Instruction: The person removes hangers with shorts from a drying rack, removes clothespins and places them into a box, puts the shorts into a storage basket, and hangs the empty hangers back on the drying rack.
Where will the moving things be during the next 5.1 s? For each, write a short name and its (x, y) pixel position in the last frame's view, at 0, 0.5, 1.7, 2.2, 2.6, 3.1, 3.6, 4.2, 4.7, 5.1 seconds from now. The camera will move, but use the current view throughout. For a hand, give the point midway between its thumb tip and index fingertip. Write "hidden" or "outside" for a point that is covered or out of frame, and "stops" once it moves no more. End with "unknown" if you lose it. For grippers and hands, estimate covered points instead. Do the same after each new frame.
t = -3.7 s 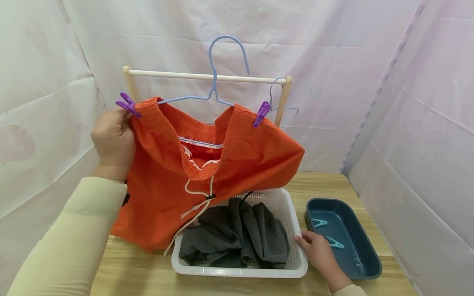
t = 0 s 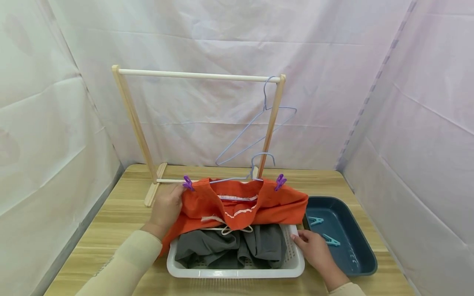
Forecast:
light blue wire hanger: (250, 177) (249, 182) (243, 193) (241, 198) (240, 203) (239, 205) (238, 201) (239, 197) (239, 194) (239, 192)
purple clothespin: (280, 182) (278, 187) (275, 193) (274, 196) (274, 199) (273, 199) (272, 196) (271, 193) stops
purple clothespin: (188, 183) (188, 191) (185, 199) (185, 203) (185, 205) (183, 207) (183, 205) (184, 202) stops
left hand: (180, 189) (182, 196) (180, 205) (180, 210) stops
right hand: (294, 237) (294, 238) (298, 216) (286, 206) (281, 206) (276, 202) (273, 197) stops

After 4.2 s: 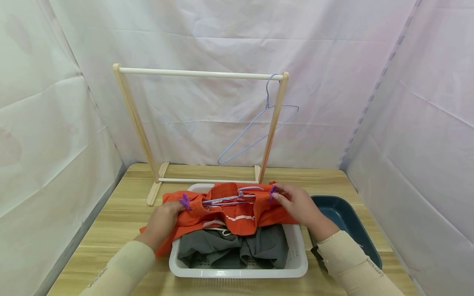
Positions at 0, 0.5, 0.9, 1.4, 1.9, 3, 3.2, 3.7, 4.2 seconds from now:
purple clothespin: (273, 192) (274, 191) (273, 191) (275, 191) (276, 191) (286, 189) (292, 186) (304, 188) (318, 189)
right hand: (273, 193) (273, 194) (273, 195) (274, 194) (275, 192) (287, 190) (294, 188) (305, 191) (315, 192)

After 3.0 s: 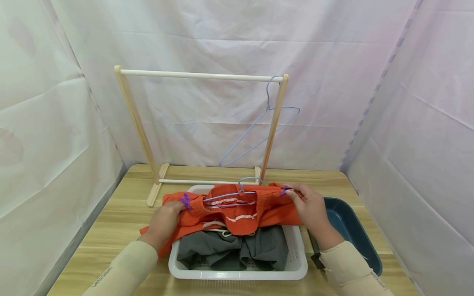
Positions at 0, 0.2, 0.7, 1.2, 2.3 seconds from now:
purple clothespin: (285, 190) (292, 188) (303, 189) (317, 191) (323, 208)
right hand: (287, 191) (294, 189) (304, 192) (315, 193) (321, 216)

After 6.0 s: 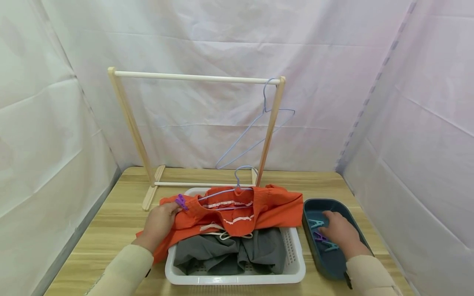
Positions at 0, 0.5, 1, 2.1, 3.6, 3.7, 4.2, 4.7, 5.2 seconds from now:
right hand: (323, 224) (318, 216) (307, 214) (257, 213) (197, 197) (194, 197) (185, 193) (179, 195) (176, 199)

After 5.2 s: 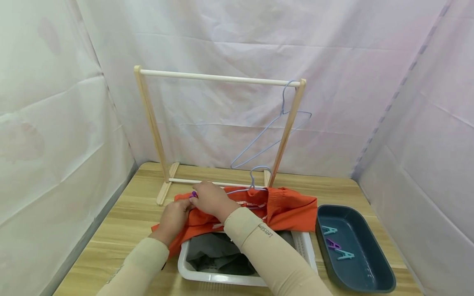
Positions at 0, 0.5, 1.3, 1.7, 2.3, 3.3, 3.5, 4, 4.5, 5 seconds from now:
purple clothespin: (193, 196) (194, 195) (192, 197) (192, 198) (191, 199) (188, 199) (188, 198) (193, 200) (202, 202) (216, 207)
right hand: (190, 195) (191, 200) (191, 202) (190, 203) (189, 202) (185, 202) (186, 203) (189, 203) (197, 204) (212, 209)

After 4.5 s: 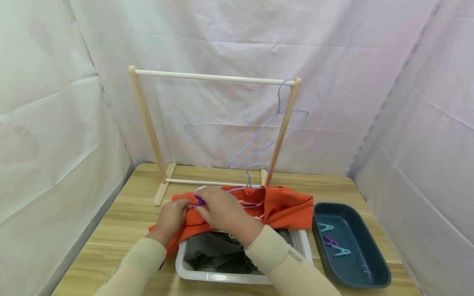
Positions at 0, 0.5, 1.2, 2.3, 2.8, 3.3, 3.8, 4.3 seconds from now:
purple clothespin: (199, 201) (212, 206) (241, 209) (295, 219) (313, 220) (328, 221) (337, 223) (342, 220)
right hand: (194, 203) (208, 209) (237, 213) (294, 221) (312, 222) (326, 226) (334, 228) (339, 225)

